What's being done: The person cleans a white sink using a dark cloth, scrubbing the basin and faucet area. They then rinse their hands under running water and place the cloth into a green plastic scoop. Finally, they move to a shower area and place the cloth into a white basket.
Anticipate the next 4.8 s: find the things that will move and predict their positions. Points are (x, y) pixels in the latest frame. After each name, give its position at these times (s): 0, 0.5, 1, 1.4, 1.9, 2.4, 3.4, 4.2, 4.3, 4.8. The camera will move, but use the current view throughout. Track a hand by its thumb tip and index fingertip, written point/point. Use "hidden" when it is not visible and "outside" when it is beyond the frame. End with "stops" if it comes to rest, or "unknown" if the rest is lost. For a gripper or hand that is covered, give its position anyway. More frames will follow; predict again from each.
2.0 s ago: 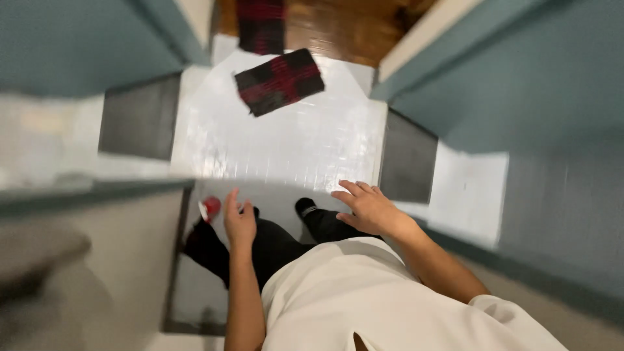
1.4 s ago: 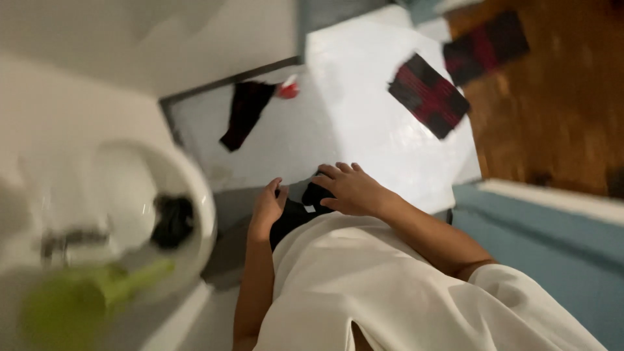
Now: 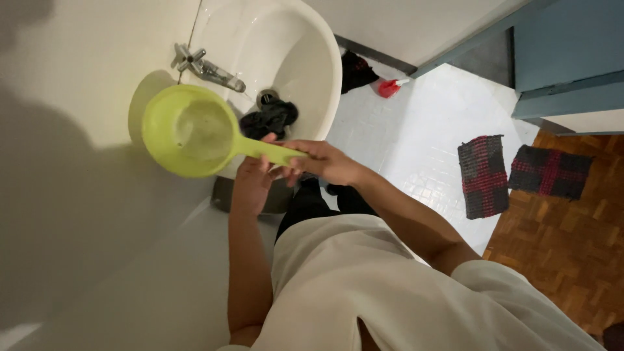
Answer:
green plastic scoop: (201, 134) (235, 43) outside (224, 0) (216, 1) stops
left hand: (265, 158)/(270, 139) (295, 140)/(286, 122) (258, 145)/(253, 140) (236, 113)/(247, 109) (237, 92)/(246, 90) (230, 103)/(232, 97) (221, 162)/(216, 157) (184, 143)/(182, 129) (181, 131)/(180, 117) (234, 102)/(236, 101)
right hand: (290, 162)/(277, 152) (324, 110)/(309, 95) (289, 63)/(280, 52) (290, 60)/(280, 54) (326, 69)/(299, 71) (294, 100)/(282, 107) (277, 101)/(265, 101) (248, 97)/(241, 95) (215, 102)/(203, 99) (265, 126)/(254, 116)

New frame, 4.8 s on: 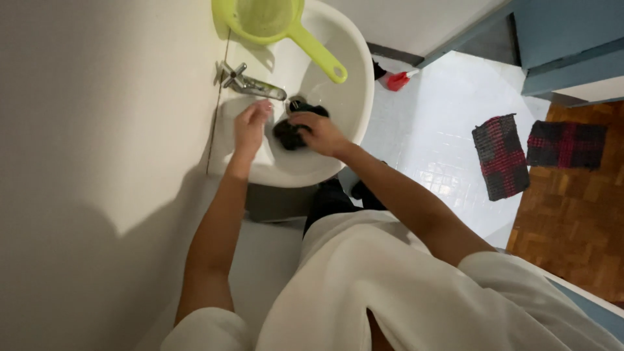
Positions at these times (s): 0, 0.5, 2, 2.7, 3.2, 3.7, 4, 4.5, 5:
left hand: (268, 112)/(270, 110) (264, 93)/(275, 82) (271, 100)/(275, 98) (278, 95)/(284, 97) (290, 158)/(264, 135) (307, 113)/(317, 129) (269, 90)/(277, 84) (365, 144)/(366, 146) (245, 161)/(248, 152)
right hand: (302, 131)/(291, 123) (333, 126)/(325, 115) (336, 142)/(326, 127) (339, 140)/(329, 128) (337, 145)/(327, 134) (369, 125)/(364, 116) (387, 117)/(382, 111) (372, 121)/(366, 111) (317, 103)/(309, 107)

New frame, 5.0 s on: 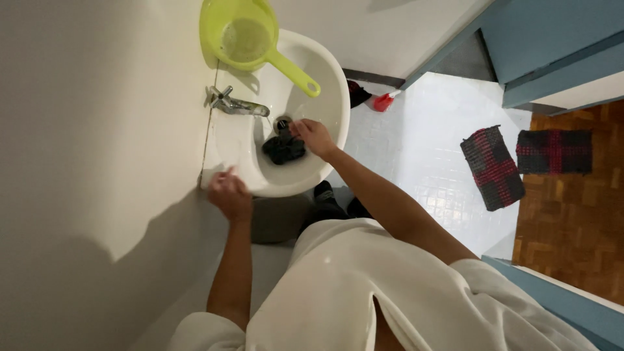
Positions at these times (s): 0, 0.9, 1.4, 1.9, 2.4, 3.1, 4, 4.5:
dark gray cloth: (284, 147) (284, 147) (284, 147) (284, 147) (284, 147) (293, 138) (312, 127) (306, 136)
left hand: (233, 178)/(235, 170) (221, 181)/(219, 168) (223, 180)/(221, 167) (233, 119)/(222, 106) (229, 106)/(224, 87) (291, 161)/(290, 135) (300, 118)/(302, 124) (291, 118)/(292, 130)
right hand: (297, 122)/(291, 127) (279, 108)/(271, 115) (336, 167)/(325, 156) (320, 126)/(318, 118) (307, 139)/(305, 131) (303, 149)/(295, 125) (302, 113)/(307, 117) (298, 99)/(310, 79)

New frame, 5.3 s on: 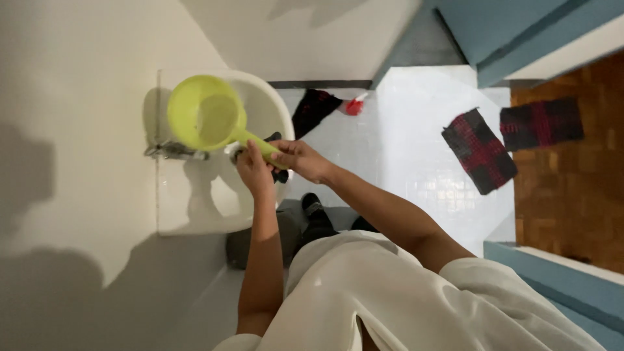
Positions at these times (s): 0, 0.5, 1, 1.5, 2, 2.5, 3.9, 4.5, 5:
green plastic scoop: (213, 117) (333, 105) (539, 103) outside outside outside outside outside outside
dark gray cloth: (277, 162) (370, 151) (511, 158) (581, 190) (583, 253) (590, 344) outside outside outside
left hand: (250, 141)/(261, 153) (367, 151)/(355, 153) (508, 163)/(499, 155) (582, 188)/(582, 183) (588, 251)/(586, 250) (597, 350)/(594, 344) outside outside outside
right hand: (272, 156)/(263, 147) (375, 174)/(365, 161) (512, 172)/(510, 163) (583, 201)/(588, 198) (595, 270)/(590, 270) outside outside outside outside

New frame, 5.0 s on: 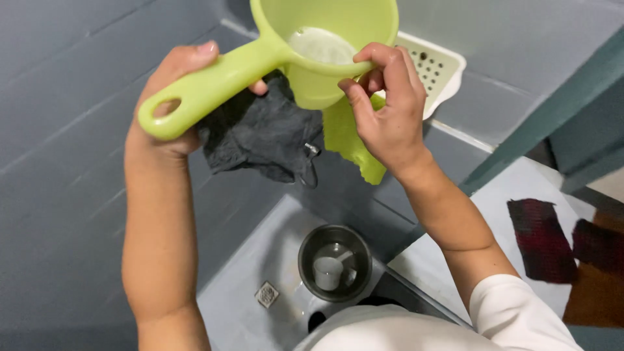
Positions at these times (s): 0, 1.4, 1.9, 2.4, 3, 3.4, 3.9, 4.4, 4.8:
green plastic scoop: (307, 44) (362, 53) (362, 53) (362, 53) (362, 53) (362, 53) hidden hidden hidden
dark gray cloth: (261, 132) (330, 74) (404, 17) (396, 54) (384, 58) hidden hidden hidden hidden
left hand: (206, 48)/(246, 73) (307, 61)/(314, 37) outside (386, 51)/(394, 35) (397, 195)/(408, 183) (456, 265)/(464, 258) (544, 273)/(551, 271) (563, 224)/(567, 226) (606, 194)/(605, 199)
right hand: (350, 81)/(357, 59) (401, 61)/(398, 35) (399, 42)/(409, 11) (405, 53)/(404, 44) (405, 189)/(407, 178) (461, 259)/(465, 255) (559, 272)/(559, 262) (579, 222)/(581, 214) (612, 196)/(614, 191)

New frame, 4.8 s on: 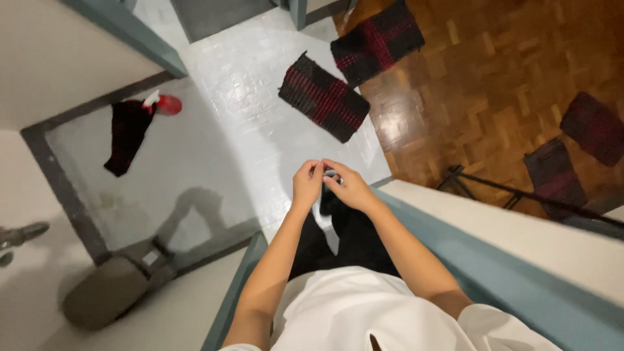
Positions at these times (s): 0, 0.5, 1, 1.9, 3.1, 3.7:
black and red plaid mat: (324, 98) (324, 98) (324, 98) (333, 96) (377, 27) (350, 34)
left hand: (321, 164)/(325, 165) (307, 109)/(308, 109) (288, 101)/(283, 99) (311, 104)/(308, 107) (372, 44)/(362, 39) (307, 106)/(299, 104)
right hand: (325, 181)/(323, 163) (328, 100)/(328, 91) (311, 92)/(314, 86) (313, 122)/(321, 113) (389, 56)/(392, 41) (318, 102)/(316, 92)

